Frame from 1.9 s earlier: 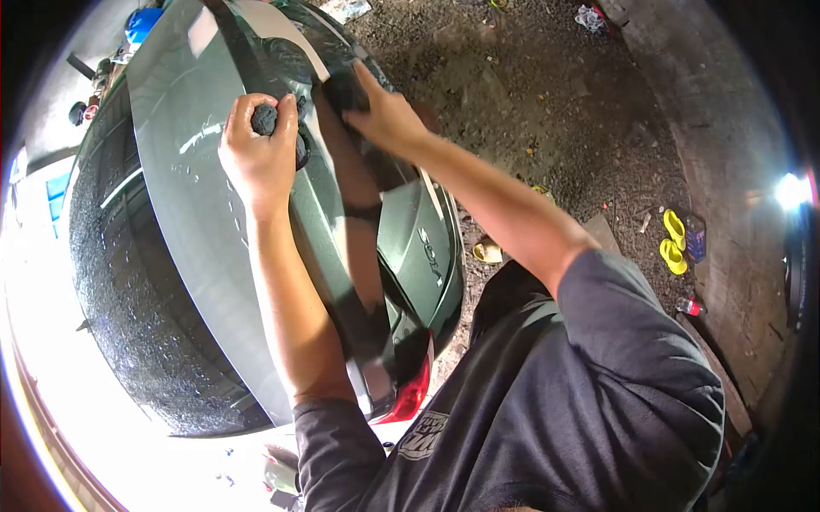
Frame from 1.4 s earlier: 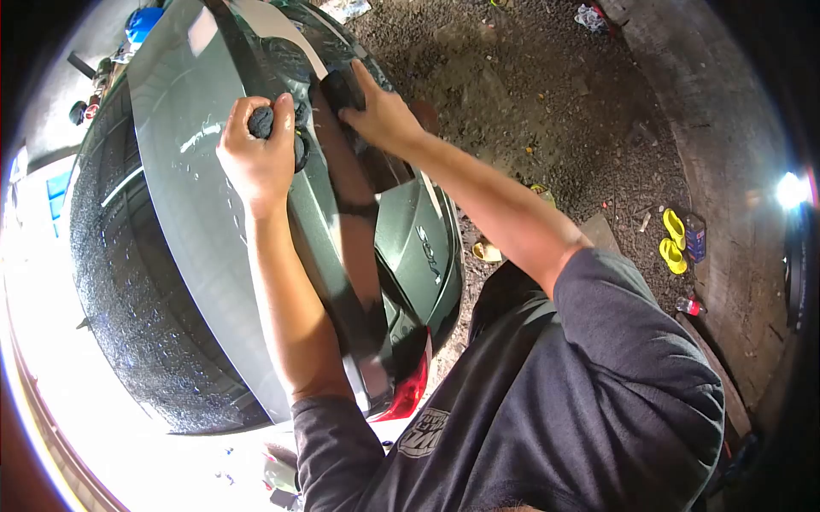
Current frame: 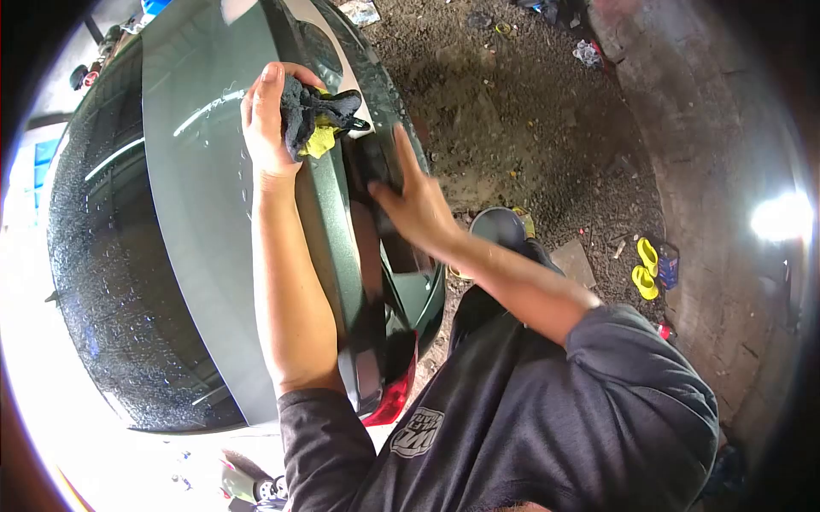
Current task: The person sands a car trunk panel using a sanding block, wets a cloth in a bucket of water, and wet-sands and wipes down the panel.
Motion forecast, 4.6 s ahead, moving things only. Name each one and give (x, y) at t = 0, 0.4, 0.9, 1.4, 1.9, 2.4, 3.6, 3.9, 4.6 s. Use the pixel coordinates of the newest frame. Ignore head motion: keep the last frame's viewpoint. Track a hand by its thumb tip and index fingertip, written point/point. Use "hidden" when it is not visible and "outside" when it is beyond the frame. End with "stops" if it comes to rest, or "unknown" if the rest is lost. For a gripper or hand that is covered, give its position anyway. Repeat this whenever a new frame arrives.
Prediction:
dark rectangular sanding block: (387, 195) (384, 180) (391, 180) (384, 169) (384, 144) (382, 130) (593, 231) (592, 220) (393, 147)
gray and yellow cloth: (314, 118) (299, 83) (294, 99) (297, 108) (303, 101) (310, 104) (270, 105) (303, 104) (300, 103)
left hand: (269, 68)/(312, 80) (230, 80)/(261, 54) (290, 82)/(282, 52) (274, 78)/(285, 77) (279, 71)/(293, 70) (288, 70)/(300, 67) (270, 104)/(266, 81) (321, 114)/(290, 78) (315, 96)/(305, 87)
right hand: (374, 179)/(404, 118) (377, 180)/(404, 118) (378, 180)/(403, 117) (377, 171)/(401, 110) (375, 146)/(398, 92) (374, 136)/(395, 83) (584, 220)/(589, 198) (578, 189)/(587, 165) (383, 148)/(405, 92)

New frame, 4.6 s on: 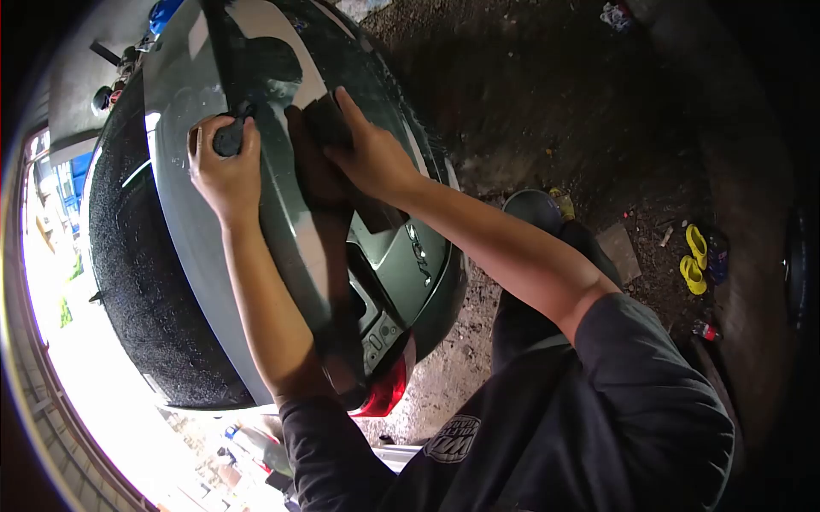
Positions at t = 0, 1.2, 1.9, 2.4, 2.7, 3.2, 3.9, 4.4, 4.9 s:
dark rectangular sanding block: (343, 151) (339, 190) (343, 179) (345, 201) (343, 157) (348, 191) (343, 133) (345, 151) (353, 105)
gray and yellow cloth: (231, 136) (247, 138) (245, 141) (247, 138) (249, 137) (252, 136) (250, 136) stops
left hand: (246, 124)/(230, 121) (237, 123)/(245, 112) (235, 120)/(242, 111) (241, 118)/(247, 107) (244, 118)/(252, 109) (248, 114)/(256, 107) (246, 115)/(251, 106) (231, 117)/(241, 103) (227, 126)/(242, 103)
right hand: (332, 154)/(348, 90) (327, 191)/(339, 135) (328, 179)/(346, 112) (330, 195)/(345, 127) (329, 153)/(341, 89) (333, 185)/(349, 119) (325, 124)/(343, 65) (336, 153)/(349, 88) (339, 93)/(364, 44)

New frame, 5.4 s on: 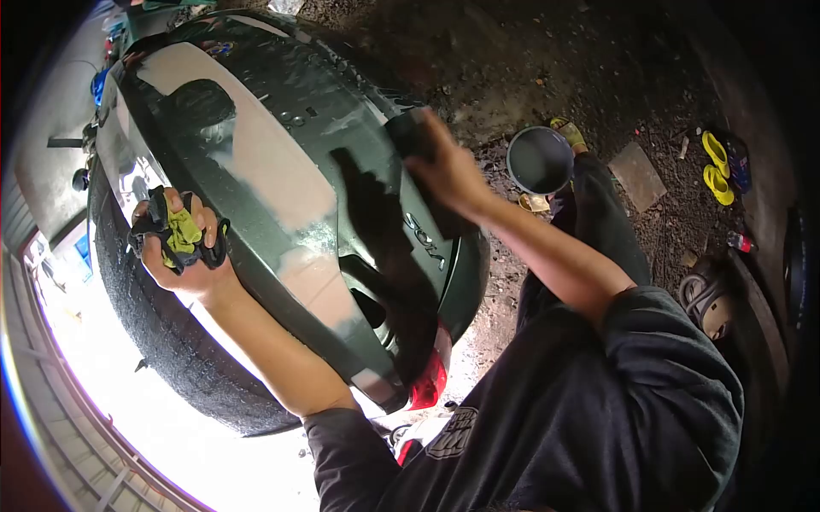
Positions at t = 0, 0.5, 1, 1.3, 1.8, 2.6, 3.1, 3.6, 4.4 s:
dark rectangular sanding block: (425, 166) (349, 235) (324, 222) (304, 183) (313, 226) (293, 220) (293, 212) (295, 167) (297, 201)
gray and yellow cloth: (179, 230) (183, 219) (183, 218) (189, 211) (162, 227) (163, 224) (165, 223) (168, 220) (171, 217)
left hand: (147, 245)/(149, 204) (158, 221)/(158, 187) (164, 210)/(167, 191) (166, 203)/(168, 179) (135, 228)/(147, 216) (138, 222)/(142, 208) (142, 219)/(146, 205) (144, 216)/(145, 201) (151, 210)/(149, 198)
right hand: (411, 163)/(429, 110) (339, 236)/(332, 165) (314, 219)/(304, 149) (290, 185)/(280, 114) (298, 222)/(285, 148) (277, 215)/(261, 140) (282, 218)/(272, 145) (276, 166)/(267, 94) (283, 201)/(268, 127)

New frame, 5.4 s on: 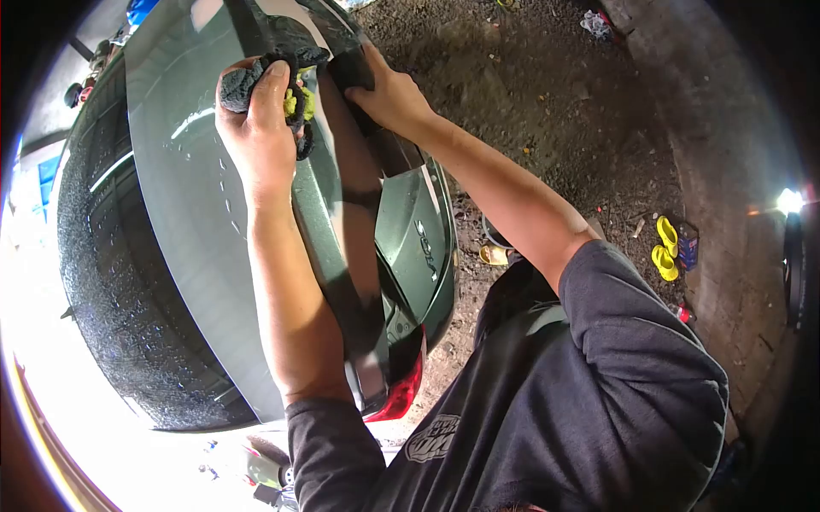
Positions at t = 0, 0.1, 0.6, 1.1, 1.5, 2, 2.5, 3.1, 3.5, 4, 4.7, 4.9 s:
dark rectangular sanding block: (369, 109) (378, 142) (387, 84) (639, 162) (657, 201) (644, 180) (648, 215) (652, 221) (669, 168) outside outside outside
gray and yellow cloth: (282, 95) (276, 88) (276, 76) (338, 30) (346, 67) (474, 176) (514, 221) (521, 217) (510, 183) outside hidden hidden
left hand: (277, 67)/(271, 67) (272, 67)/(260, 63) (291, 65)/(263, 47) (348, 49)/(356, 26) (372, 92)/(379, 73) (478, 281)/(475, 259) (519, 219)/(510, 214) (525, 213)/(520, 215) (496, 165)/(505, 169) outside outside outside
right hand: (352, 95)/(373, 41) (364, 141)/(385, 78) (380, 75)/(398, 29) (631, 154)/(635, 132) (652, 191)/(655, 174) (633, 166)/(634, 147) (647, 218)/(652, 206) (644, 222)/(652, 215) (664, 165)/(668, 147) outside outside outside

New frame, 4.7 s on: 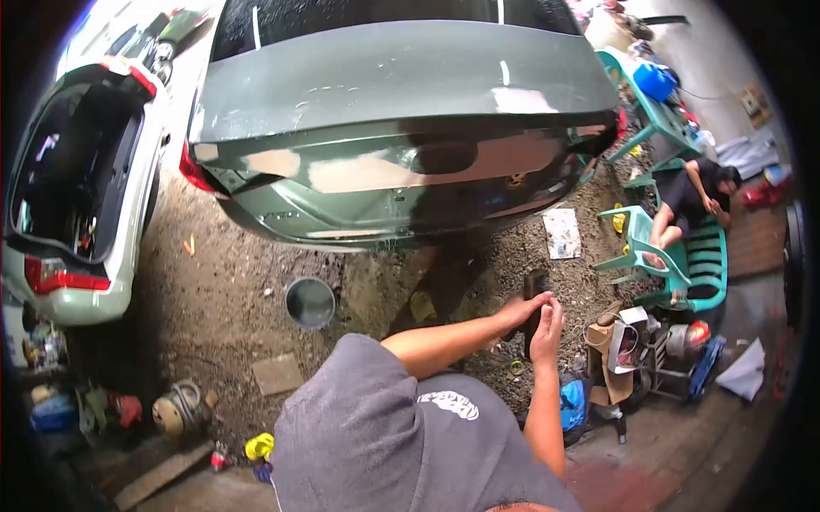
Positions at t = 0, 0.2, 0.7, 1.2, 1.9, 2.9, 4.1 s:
dark rectangular sanding block: (533, 311) (539, 281) (576, 241) (566, 229) (538, 166) (558, 160) (559, 164)
gray and yellow cloth: hidden hidden hidden (565, 213) (537, 110) (534, 117) (540, 120)
left hand: (550, 293)/(548, 303) (555, 268)/(544, 271) (586, 243)/(582, 217) (562, 214)/(539, 208) (526, 161)/(505, 191) (541, 156)/(529, 181) (545, 158)/(532, 185)
right hand: (547, 308)/(548, 298) (581, 281)/(562, 273) (552, 209)/(530, 212) (564, 191)/(553, 203) (545, 121)/(524, 106) (530, 114)/(523, 115) (532, 117)/(531, 120)

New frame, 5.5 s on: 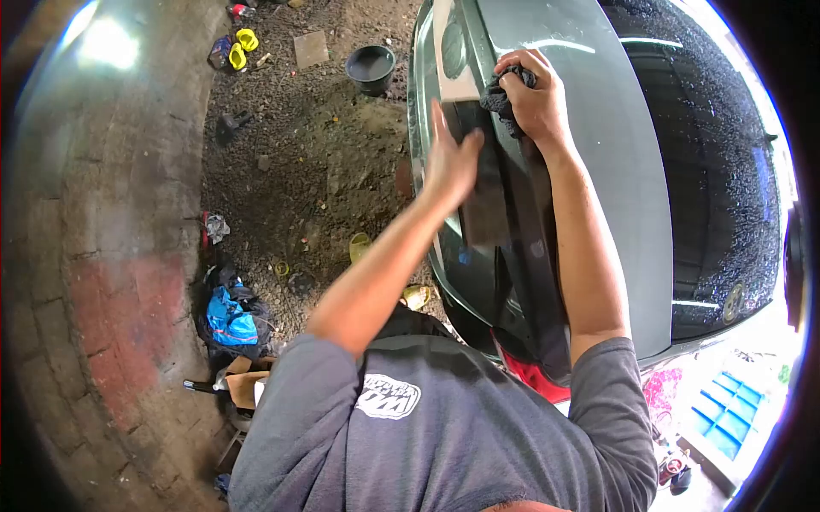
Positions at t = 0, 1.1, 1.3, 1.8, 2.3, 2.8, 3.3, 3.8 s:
dark rectangular sanding block: (474, 166) (456, 147) (459, 177) (444, 140) (441, 139) (450, 167) (463, 204) (464, 205)
left hand: (476, 135)/(422, 99) (456, 120)/(413, 88) (464, 149)/(422, 115) (443, 112)/(404, 90) (446, 119)/(406, 92) (450, 142)/(407, 109) (461, 176)/(416, 142) (469, 176)/(424, 137)
right hand: (508, 75)/(502, 69) (485, 73)/(500, 71) stops

